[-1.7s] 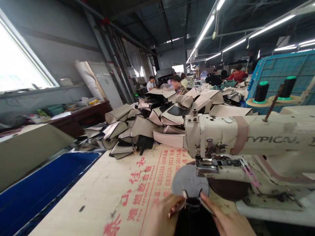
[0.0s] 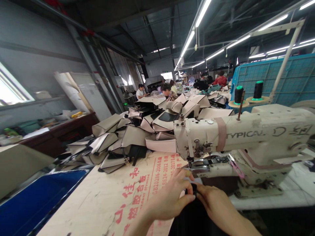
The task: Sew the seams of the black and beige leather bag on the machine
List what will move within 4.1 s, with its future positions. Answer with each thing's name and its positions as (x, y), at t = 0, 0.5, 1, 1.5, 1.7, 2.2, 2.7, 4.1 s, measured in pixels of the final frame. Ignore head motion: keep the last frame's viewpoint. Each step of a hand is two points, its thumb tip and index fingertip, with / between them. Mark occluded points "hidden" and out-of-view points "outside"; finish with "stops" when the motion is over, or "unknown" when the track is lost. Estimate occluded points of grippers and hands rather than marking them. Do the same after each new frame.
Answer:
black and beige leather bag: (193, 216) (194, 224) (190, 227) (192, 222) (194, 226) (192, 221) (192, 214) (193, 214)
left hand: (193, 197)/(194, 200) (199, 197)/(200, 185) (185, 196)/(188, 202) (180, 198)/(179, 189) (182, 210)/(189, 199) (186, 207)/(192, 200) (183, 202)/(190, 192) (184, 198)/(190, 193)
right hand: (199, 195)/(192, 189) (202, 193)/(193, 193) (199, 202)/(190, 196) (200, 200)/(194, 196) (200, 201)/(193, 196) (200, 205)/(193, 203) (198, 204)/(199, 209) (199, 198)/(191, 192)

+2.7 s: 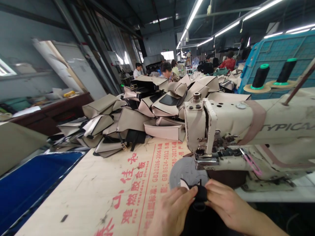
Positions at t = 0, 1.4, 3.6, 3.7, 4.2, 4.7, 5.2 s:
black and beige leather bag: (199, 216) (201, 216) (169, 192) (172, 192) (173, 196) (173, 195) (174, 193)
left hand: (189, 202)/(198, 191) (190, 196)/(197, 191) (188, 185)/(194, 181) (189, 191)/(193, 188) (200, 160)/(186, 168) (190, 159)/(186, 171) (191, 160)/(186, 171)
right hand: (207, 204)/(207, 208) (207, 196)/(197, 190) (196, 166)/(192, 169) (198, 166)/(192, 169) (198, 165)/(191, 169) (197, 164)/(190, 166) (197, 165)/(192, 166)

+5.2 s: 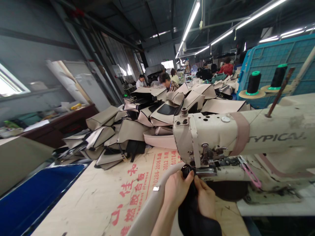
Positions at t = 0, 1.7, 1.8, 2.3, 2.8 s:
black and beige leather bag: (172, 208) (181, 207) (181, 207) (182, 210) (182, 211)

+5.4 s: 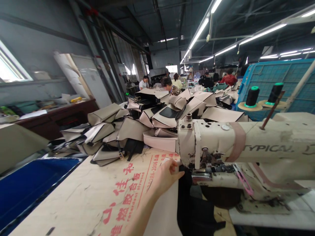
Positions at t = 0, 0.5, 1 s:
black and beige leather bag: (175, 206) (173, 200) (145, 228)
left hand: (183, 173)/(178, 168) (183, 180)/(185, 171) (155, 216)/(154, 210)

